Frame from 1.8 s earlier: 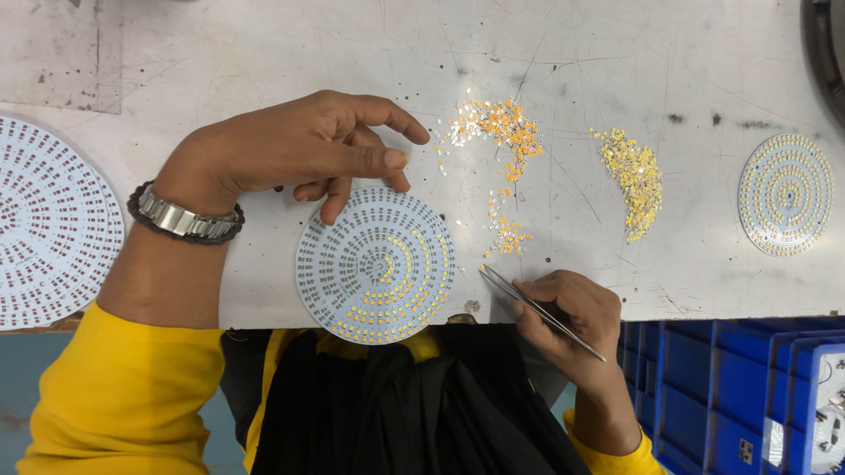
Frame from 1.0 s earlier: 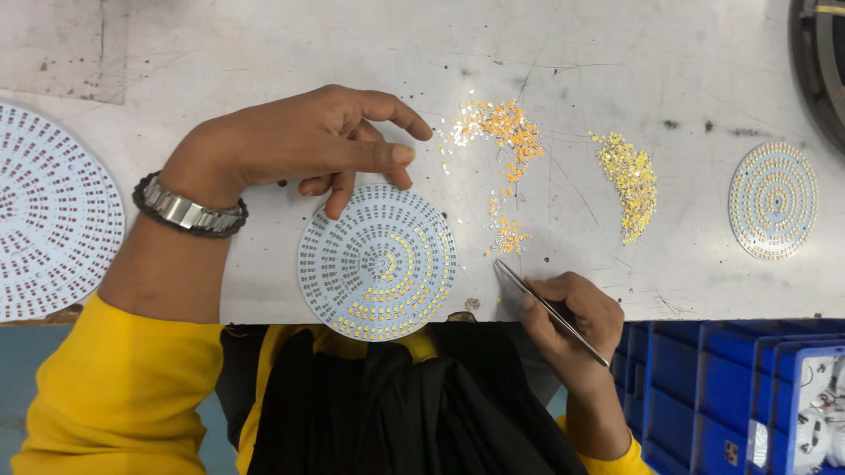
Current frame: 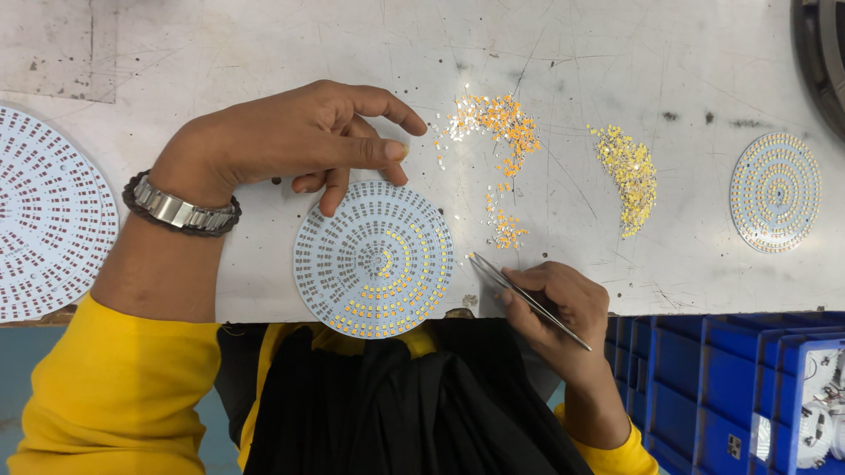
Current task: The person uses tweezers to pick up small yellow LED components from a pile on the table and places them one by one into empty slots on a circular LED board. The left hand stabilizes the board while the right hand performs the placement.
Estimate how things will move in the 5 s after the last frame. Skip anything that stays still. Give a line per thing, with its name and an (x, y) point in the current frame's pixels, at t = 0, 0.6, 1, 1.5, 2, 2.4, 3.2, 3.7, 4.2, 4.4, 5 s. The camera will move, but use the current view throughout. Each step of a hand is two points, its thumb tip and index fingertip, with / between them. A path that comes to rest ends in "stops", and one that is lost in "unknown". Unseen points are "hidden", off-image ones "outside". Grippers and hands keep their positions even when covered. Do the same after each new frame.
metal tweezers: (531, 302) (490, 308) (495, 290) (523, 290) (578, 310) (562, 326) (566, 324) (567, 324) (565, 322) (543, 316) (559, 297)
small yellow LED chip: (471, 256) (423, 269) (423, 267) hidden hidden hidden hidden hidden hidden hidden hidden
small yellow LED chip: hidden hidden hidden hidden (494, 293) (494, 293) (495, 292) (496, 289) (497, 287) (470, 285) hidden
right hand: (503, 290)/(512, 278) (464, 301)/(468, 285) (465, 293)/(466, 273) (489, 284)/(494, 269) (548, 297)/(552, 291) (532, 320)/(538, 309) (535, 317)/(543, 309) (536, 314)/(546, 305) (535, 310)/(544, 303) (513, 312)/(522, 303) (518, 289)/(520, 277)

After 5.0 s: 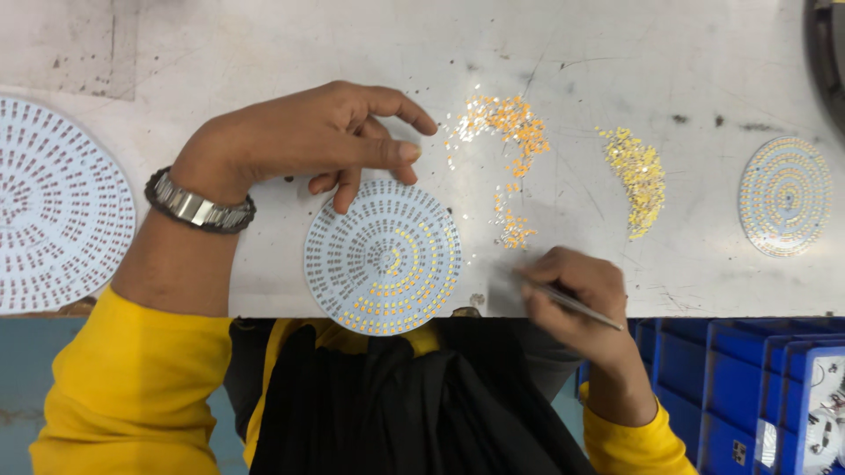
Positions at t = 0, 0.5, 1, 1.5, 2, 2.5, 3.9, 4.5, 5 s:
metal tweezers: (565, 298) (565, 296) (550, 302) (551, 302) (514, 308) (540, 309) (559, 285) (532, 305) (576, 285)
small yellow LED chip: hidden hidden (488, 258) (484, 262) (442, 280) hidden hidden hidden hidden
right hand: (524, 290)/(527, 277) (539, 281)/(545, 271) (523, 291)/(530, 280) (522, 294)/(530, 283) (485, 306)/(489, 294) (503, 301)/(505, 287) (533, 277)/(537, 261) (504, 305)/(503, 289) (546, 276)/(549, 264)

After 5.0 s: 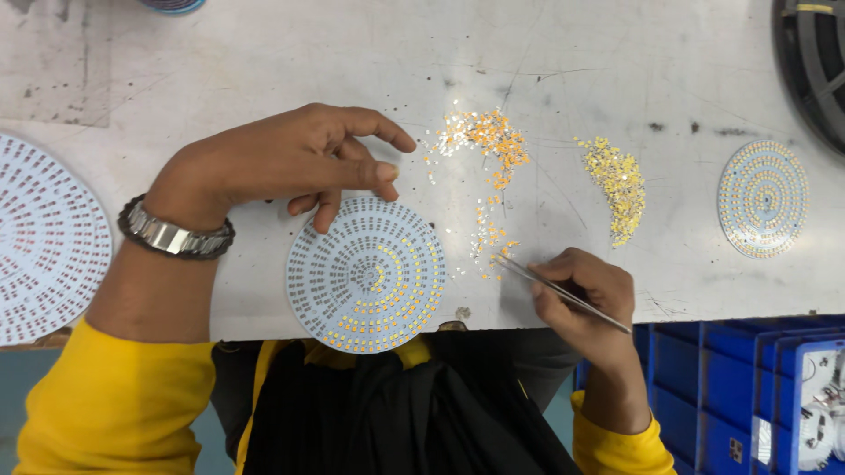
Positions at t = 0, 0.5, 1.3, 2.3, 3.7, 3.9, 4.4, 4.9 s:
metal tweezers: (562, 293) (555, 296) (556, 296) (565, 282) (546, 286) (542, 289) (540, 294) (494, 312)
left hand: (394, 182)/(410, 146) (392, 173)/(408, 144) (385, 180)/(409, 144) (398, 182)/(412, 146) (395, 179)/(410, 143) (395, 180)/(410, 144) (389, 180)/(408, 148) (416, 199)/(426, 165)
right hand: (533, 284)/(536, 272) (528, 289)/(535, 276) (526, 285)/(528, 277) (535, 274)/(538, 264) (518, 284)/(521, 268) (514, 289)/(518, 272) (511, 291)/(511, 279) (464, 314)/(464, 298)

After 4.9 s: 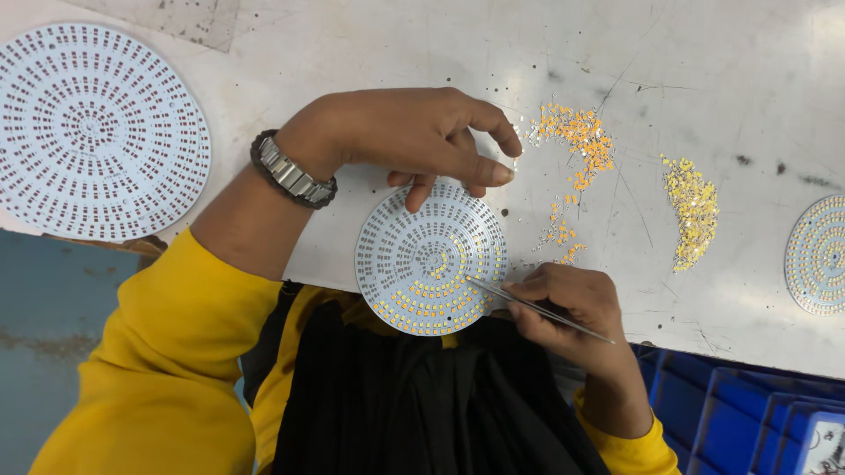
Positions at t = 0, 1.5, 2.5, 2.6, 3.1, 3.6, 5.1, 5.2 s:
metal tweezers: (540, 310) (578, 287) (589, 324) (581, 325) (586, 328) (588, 331) (580, 338) (582, 337)
left hand: (502, 183)/(506, 153) (401, 333)/(409, 285) (366, 298)/(313, 222) (369, 291)/(308, 213) (382, 309)/(335, 233) (391, 314)/(352, 235) (385, 304)/(351, 231) (386, 304)/(353, 229)
right hand: (509, 307)/(513, 291) (555, 269)/(559, 258) (565, 305)/(570, 300) (557, 306)/(569, 301) (562, 308)/(572, 302) (563, 311)/(572, 305) (562, 314)/(572, 315) (563, 315)/(572, 313)

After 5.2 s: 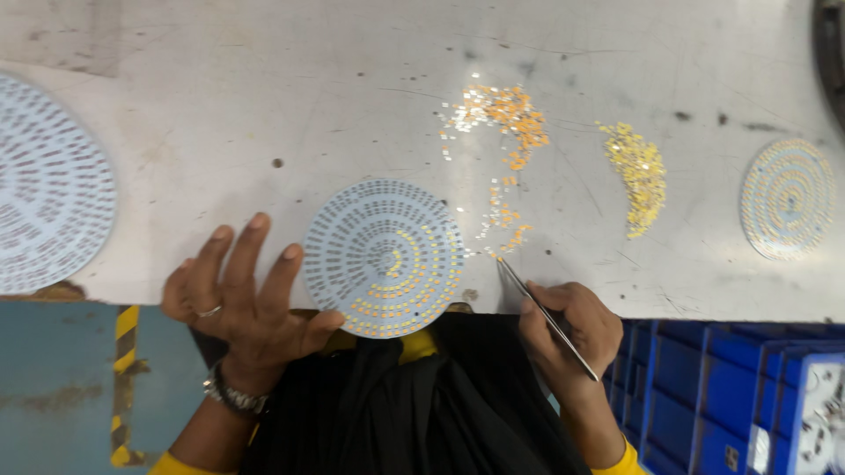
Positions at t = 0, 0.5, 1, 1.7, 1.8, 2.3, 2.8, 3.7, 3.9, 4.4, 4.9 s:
metal tweezers: (548, 318) (466, 327) (543, 315) (541, 316) (541, 315) (485, 301) (491, 287) (577, 305) (536, 296) (575, 314) (548, 307)
partly filled circular LED board: (383, 259) (384, 258) (383, 259) (385, 260) (385, 260) (386, 260) (387, 259) (386, 259) (364, 235) (372, 230) (375, 230)
small yellow LED chip: (499, 257) (411, 270) hidden hidden hidden hidden hidden hidden hidden hidden hidden
small yellow LED chip: hidden hidden hidden (491, 258) (491, 256) (414, 266) (417, 265) hidden hidden hidden hidden
left hand: (338, 314)/(291, 243) (351, 311)/(311, 240) (340, 316)/(295, 243) (339, 327)/(292, 248) (341, 329)/(294, 248) (353, 324)/(309, 244) (355, 323)/(313, 244) (292, 302)/(255, 216) (268, 247)/(233, 163) (287, 230)/(251, 138) (300, 241)/(257, 153)
right hand: (527, 298)/(536, 295) (437, 308)/(451, 300) (524, 295)/(531, 290) (518, 296)/(532, 288) (518, 295)/(529, 291) (454, 297)/(456, 279) (460, 294)/(461, 273) (571, 302)/(552, 284) (530, 293)/(517, 284) (552, 292)/(554, 289) (522, 289)/(535, 281)

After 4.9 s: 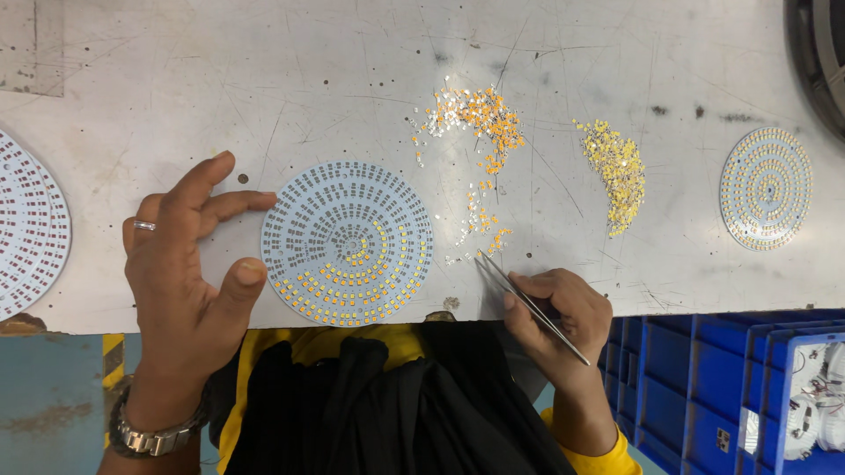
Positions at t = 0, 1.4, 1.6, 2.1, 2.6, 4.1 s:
metal tweezers: (533, 309) (530, 305) (555, 303) (540, 307) (539, 307) (575, 268)
left hand: (269, 260)/(222, 168) (294, 258)/(238, 160) (294, 259)/(238, 159) (289, 264)/(234, 163) (291, 264)/(237, 161) (307, 256)/(248, 156)
right hand: (506, 291)/(519, 282) (505, 286)/(508, 279) (531, 284)/(538, 278) (513, 288)/(525, 285) (512, 290)/(525, 283) (590, 265)/(579, 280)

